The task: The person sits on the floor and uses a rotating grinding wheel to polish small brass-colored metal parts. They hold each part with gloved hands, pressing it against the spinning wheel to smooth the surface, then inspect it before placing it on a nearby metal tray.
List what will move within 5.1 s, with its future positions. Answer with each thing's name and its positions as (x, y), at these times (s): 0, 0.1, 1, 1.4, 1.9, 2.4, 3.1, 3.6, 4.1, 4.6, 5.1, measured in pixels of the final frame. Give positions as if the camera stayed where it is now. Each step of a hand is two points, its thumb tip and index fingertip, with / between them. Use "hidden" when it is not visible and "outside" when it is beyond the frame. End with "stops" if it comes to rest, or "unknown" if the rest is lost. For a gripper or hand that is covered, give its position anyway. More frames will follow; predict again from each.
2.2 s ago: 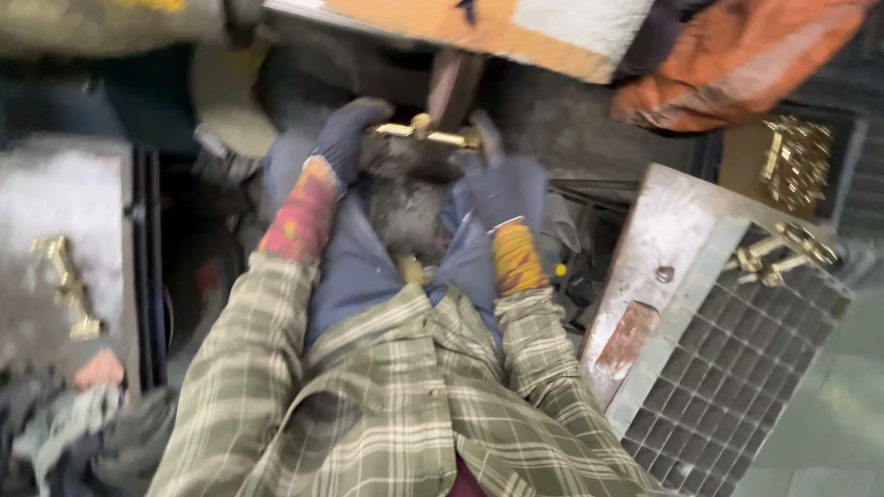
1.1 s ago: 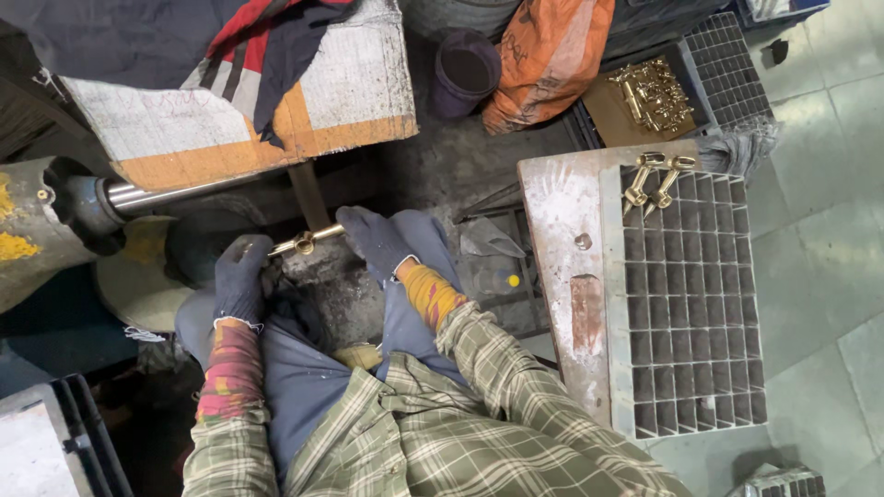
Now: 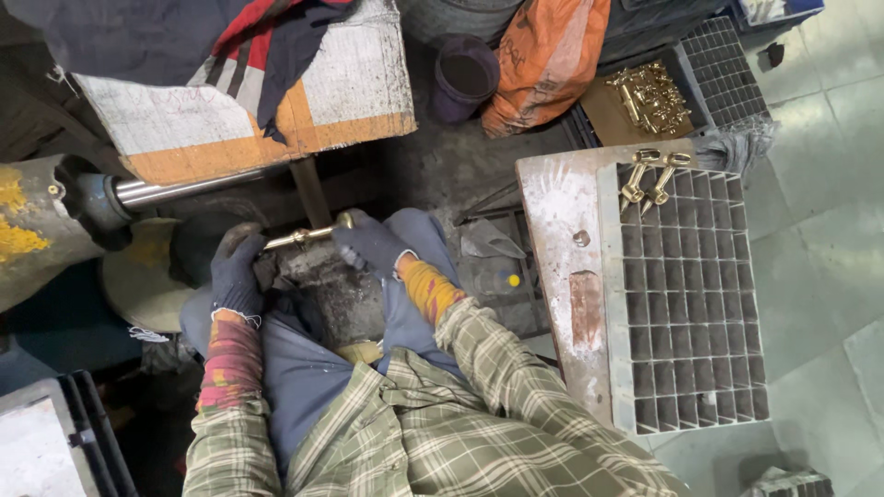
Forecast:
brass three-socket pipe fitting: (300, 236) (301, 243) (298, 239) (295, 243) (295, 242) (281, 241) (285, 235) (302, 236) (292, 244) (301, 245) (344, 268)
left hand: (256, 241)/(255, 229) (256, 248)/(254, 232) (260, 260)/(257, 242) (249, 250)/(256, 245) (257, 257)/(251, 244) (238, 244)/(240, 237) (235, 231)/(245, 234) (261, 239)/(254, 227) (241, 249)/(249, 245) (251, 248)/(255, 242) (352, 277)/(330, 269)
right hand: (335, 230)/(339, 219) (339, 241)/(339, 206) (338, 241)/(336, 208) (336, 216)/(336, 232) (336, 235)/(336, 222) (325, 242)/(329, 222) (329, 220)/(331, 235) (346, 246)/(348, 210) (334, 243)/(336, 228) (344, 244)/(340, 239) (359, 267)/(342, 296)

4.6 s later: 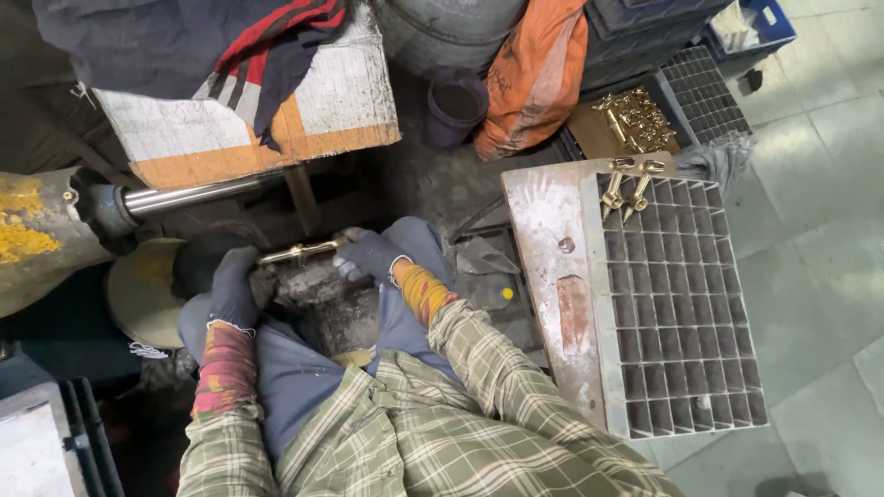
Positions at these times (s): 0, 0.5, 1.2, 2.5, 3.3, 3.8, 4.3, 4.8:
brass three-socket pipe fitting: (297, 251) (336, 270) (339, 299) (302, 304) (340, 246) (344, 247) (327, 246) (331, 241)
left hand: (250, 254)/(254, 249) (342, 276)/(323, 271) (182, 337)/(175, 338) (215, 268)/(238, 259) (281, 246)/(290, 240) (288, 243)/(309, 252) (276, 244)/(293, 252) (282, 250)/(285, 243)
right hand: (337, 251)/(334, 246) (349, 269)/(335, 298) (330, 309)/(334, 323) (328, 333)/(338, 338) (368, 220)/(365, 209) (369, 218)/(366, 223) (356, 243)/(358, 221) (358, 221)/(357, 220)

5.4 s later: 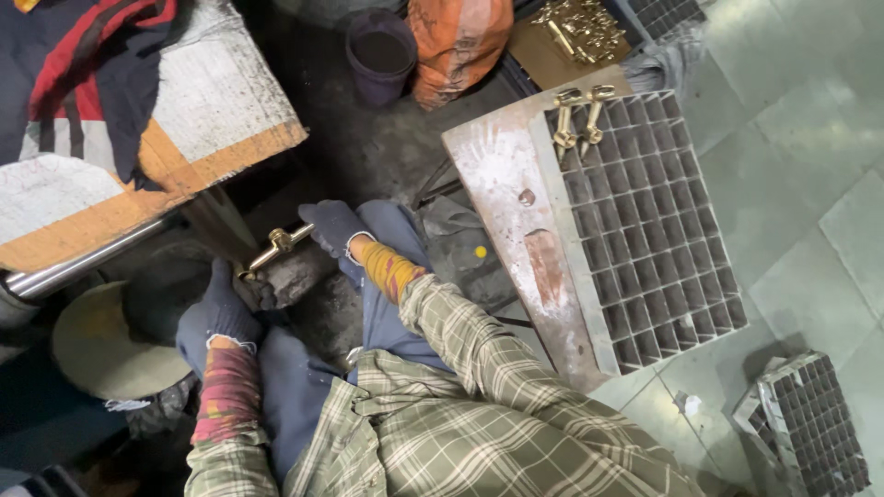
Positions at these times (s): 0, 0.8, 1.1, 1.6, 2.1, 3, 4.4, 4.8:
brass three-socket pipe fitting: (280, 243) (263, 251) (269, 250) (275, 257) (268, 254) (273, 246) stops
left hand: (217, 261)/(241, 261) (198, 265)/(209, 260) (214, 272)/(224, 266) (218, 274)/(234, 278) (232, 280)/(228, 279) (215, 265)/(235, 265) (216, 271)/(237, 275) (224, 261)/(244, 265)
right hand: (301, 208)/(314, 223) (288, 227)/(294, 226) (296, 224)/(299, 229) (299, 223)/(305, 237) (295, 222)/(298, 232) (297, 234)/(290, 242) (306, 219)/(312, 232) (298, 216)/(306, 226)

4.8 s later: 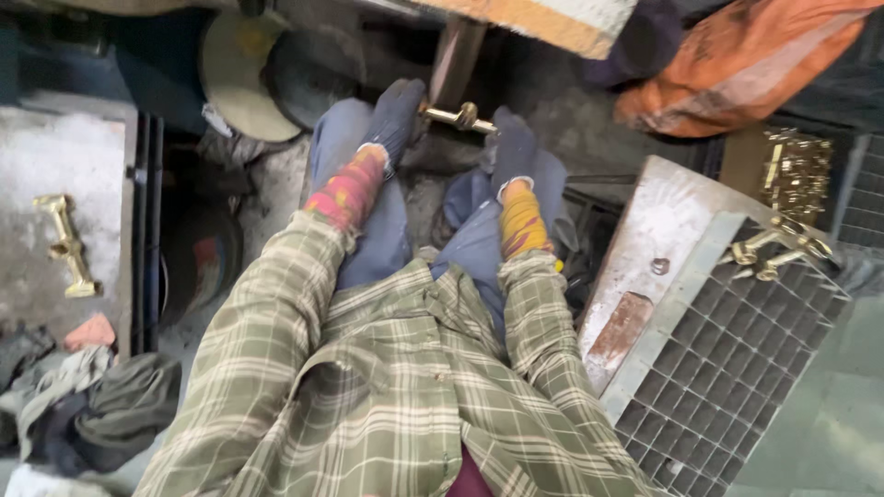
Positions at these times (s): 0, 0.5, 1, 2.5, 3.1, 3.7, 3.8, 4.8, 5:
brass three-socket pipe fitting: (464, 119) (474, 170) (435, 164) (460, 158) (431, 184) (437, 169) (441, 164) (445, 172) (452, 161)
left hand: (414, 87)/(417, 104) (432, 134)/(439, 126) (444, 157)/(426, 129) (451, 158)/(450, 133) (436, 146)/(436, 144) (439, 135)/(434, 129) (443, 135)/(440, 122) (450, 138)/(447, 134) (452, 138)/(453, 124)
right hand: (502, 112)/(500, 126) (497, 199)/(518, 165) (603, 199)/(654, 200) (438, 179)/(438, 142) (418, 175)/(414, 190) (421, 176)/(421, 175) (422, 173)/(432, 162) stops

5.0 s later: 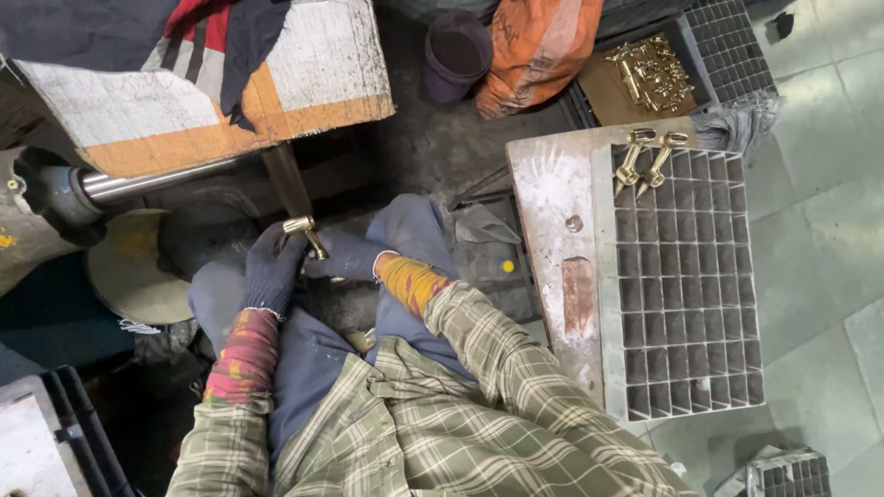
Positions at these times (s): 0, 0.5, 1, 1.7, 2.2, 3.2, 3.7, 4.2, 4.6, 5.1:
brass three-socket pipe fitting: (319, 250) (323, 268) (321, 256) (314, 271) (349, 283) (332, 276) (318, 279) (315, 284) (291, 275) (288, 271)
left hand: (300, 235)/(299, 221) (302, 234)/(311, 239) (301, 239)/(300, 228) (287, 244)/(295, 249) (315, 266)/(320, 254) (304, 275)/(302, 255) (293, 258)/(297, 251) (295, 261)/(290, 249) (266, 250)/(259, 253) (255, 249)/(265, 244)
right hand: (303, 273)/(304, 262) (300, 257)/(307, 265) (309, 275)/(310, 259) (308, 278)/(305, 274) (343, 274)/(336, 286) (347, 284)/(325, 294) (319, 307)/(299, 306) (298, 306)/(304, 304) (290, 297)/(304, 292) (282, 288)/(280, 290)

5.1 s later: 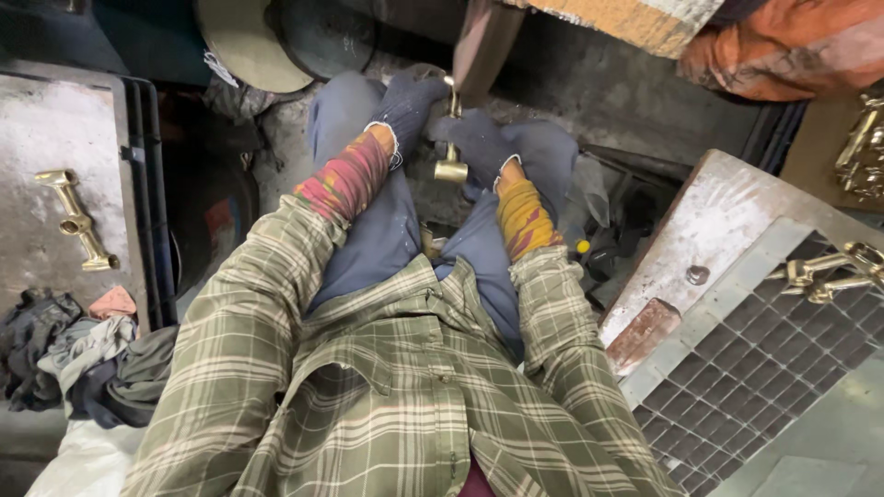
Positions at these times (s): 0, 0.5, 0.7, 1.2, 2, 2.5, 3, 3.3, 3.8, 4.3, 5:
brass three-socket pipe fitting: (453, 127) (465, 143) (487, 162) (487, 193) (452, 148) (450, 135) (469, 180) (473, 191) (474, 195) (487, 184) (458, 166)
left hand: (445, 83)/(451, 84) (466, 119)/(459, 110) (480, 174)/(473, 151) (459, 256)/(465, 244) (449, 105)/(450, 112) (440, 114)/(445, 108) (439, 155)/(466, 123) (440, 164)/(469, 132) (441, 173)/(478, 126) (437, 166)/(462, 129) (455, 127)/(458, 120)
right hand: (436, 140)/(429, 137) (442, 154)/(456, 122) (474, 182)/(497, 134) (471, 203)/(468, 196) (439, 169)/(436, 168) (433, 144)/(434, 150) (449, 198)/(458, 175) (462, 214)/(480, 201) (458, 221)/(479, 190) (476, 207)/(488, 162) (433, 180)/(438, 185)

